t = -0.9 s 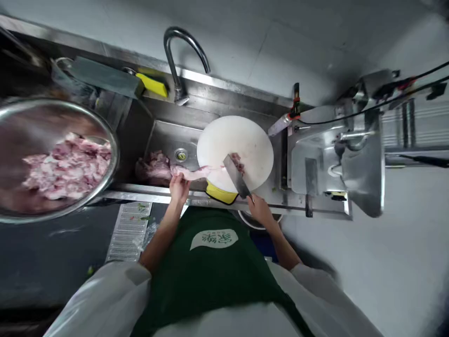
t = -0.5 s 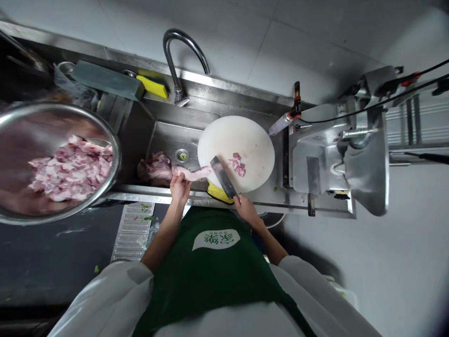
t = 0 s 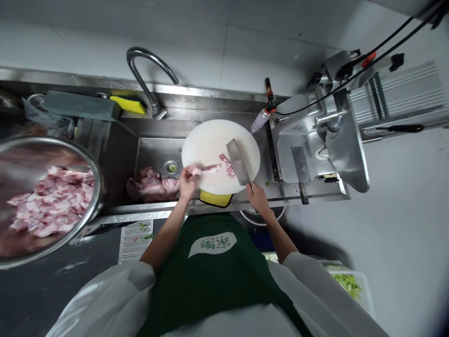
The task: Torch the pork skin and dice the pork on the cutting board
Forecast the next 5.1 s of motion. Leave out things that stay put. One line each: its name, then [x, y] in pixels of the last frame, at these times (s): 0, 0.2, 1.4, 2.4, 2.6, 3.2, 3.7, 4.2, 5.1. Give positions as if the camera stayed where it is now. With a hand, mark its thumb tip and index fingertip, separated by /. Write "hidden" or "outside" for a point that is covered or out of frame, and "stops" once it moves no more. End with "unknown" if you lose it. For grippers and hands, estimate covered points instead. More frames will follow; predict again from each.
steel-handled cleaver: [239, 164] [249, 153] [239, 151] stops
black-handled cleaver: [301, 168] [301, 168] [307, 165] [207, 143] [221, 149] [223, 177] [221, 151] [213, 170] [222, 182]
left hand: [199, 173]/[192, 168] [194, 180]/[190, 175] [184, 176]/[179, 176] [209, 168]/[211, 168] [207, 172]/[208, 169] [213, 169]/[214, 172] [211, 172]/[211, 167] [209, 172]/[211, 174] [208, 171]/[210, 172]
right hand: [247, 185]/[246, 189] [254, 175]/[255, 175] [285, 193]/[283, 191] [216, 156]/[216, 160] [230, 165]/[231, 169] [231, 192]/[232, 193] [227, 167]/[228, 168] [221, 186]/[222, 188] [235, 202]/[236, 203]

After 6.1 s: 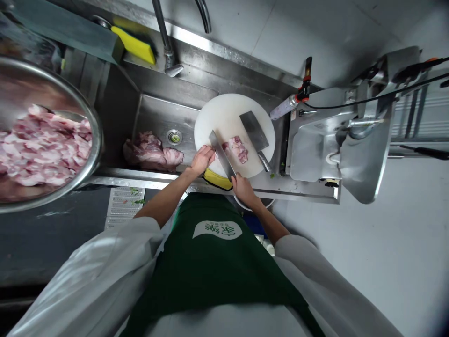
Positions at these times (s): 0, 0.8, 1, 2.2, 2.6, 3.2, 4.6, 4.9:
black-handled cleaver: [222, 156] [216, 138] [235, 171] [257, 156] [239, 159] [227, 161] [250, 153] [224, 150]
strip of raw pork: [211, 155] [211, 153] [217, 151] [222, 160] [222, 160] [212, 153] [220, 158] [219, 155]
left hand: [215, 153]/[217, 154] [216, 153]/[216, 156] [215, 151]/[216, 154] [241, 175]/[219, 139] [197, 149]/[185, 140] [214, 154]/[213, 154] [214, 168]/[219, 167] [220, 157]/[221, 158]
right hand: [233, 177]/[234, 178] [228, 160]/[229, 160] [246, 195]/[247, 195] [262, 194]/[263, 202] unknown

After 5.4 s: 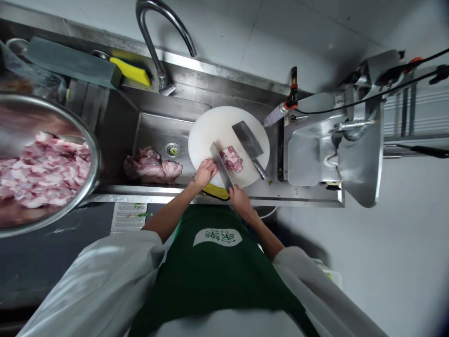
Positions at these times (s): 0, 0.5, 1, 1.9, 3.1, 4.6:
black-handled cleaver: [222, 168] [206, 124] [212, 145] [218, 143] [298, 179] [299, 166]
left hand: [216, 167]/[218, 169] [218, 172]/[219, 172] [211, 169]/[212, 170] [215, 174]/[215, 170] [217, 160]/[221, 159] unknown
right hand: [230, 188]/[231, 190] [215, 143]/[215, 147] [225, 167]/[227, 166] [228, 158]/[229, 159] [296, 198]/[303, 198] [263, 168]/[261, 164]

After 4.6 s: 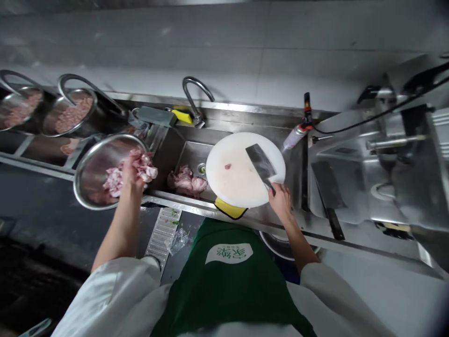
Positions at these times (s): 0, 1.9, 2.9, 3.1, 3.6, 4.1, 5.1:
slab of skin-on pork: [195, 185] [189, 183] [203, 155] [222, 174] [221, 174] [218, 174] [217, 174]
right hand: [272, 190]/[271, 185] [205, 218]/[211, 219] [195, 166]/[200, 163] [229, 178]/[228, 182] [231, 179]/[227, 171] [226, 164]/[225, 163] [218, 182]/[222, 170]

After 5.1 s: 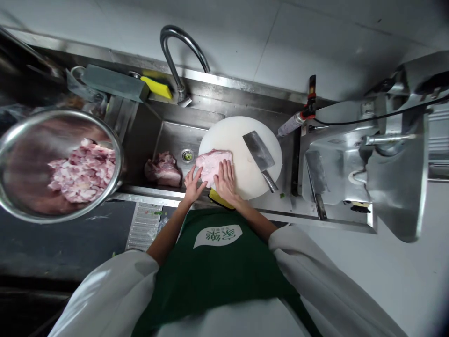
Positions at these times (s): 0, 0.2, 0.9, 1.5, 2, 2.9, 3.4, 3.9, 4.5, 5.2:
butane torch with white canister: [297, 119] [297, 119] [297, 119] [297, 119] [297, 118] [255, 176] [249, 180] [252, 190] [250, 197] [254, 198]
left hand: [207, 182]/[202, 168] [206, 182]/[201, 168] [206, 186]/[198, 171] [205, 187]/[198, 172] [193, 190]/[190, 183] [251, 205]/[245, 179] [244, 214]/[235, 189] [249, 224]/[244, 198] [257, 226]/[254, 207] [262, 225]/[259, 206]
right hand: [216, 176]/[219, 162] [214, 180]/[216, 166] [217, 165]/[223, 151] [222, 162]/[224, 149] [307, 106]/[316, 103] [277, 163]/[271, 170] [271, 171]/[262, 179] [259, 178]/[248, 177] [254, 177]/[249, 183] [256, 175]/[254, 181]

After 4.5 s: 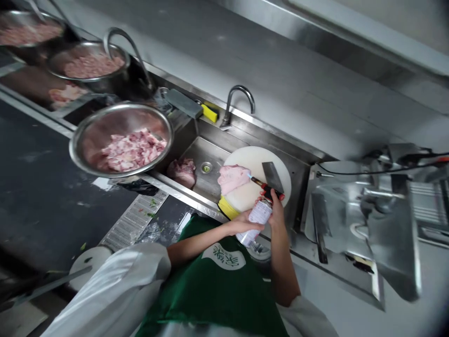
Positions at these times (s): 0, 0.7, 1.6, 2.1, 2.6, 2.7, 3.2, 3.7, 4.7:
butane torch with white canister: [261, 211] [266, 212] [274, 205] [273, 205] [270, 206] [270, 206] [269, 210] [268, 212] [266, 213]
left hand: [268, 229]/[265, 217] [272, 231]/[269, 218] [281, 220]/[274, 209] [280, 219]/[271, 209] [275, 219]/[268, 209] [275, 220]/[268, 210] [275, 225]/[268, 214] [276, 228]/[269, 216] [276, 231]/[271, 222]

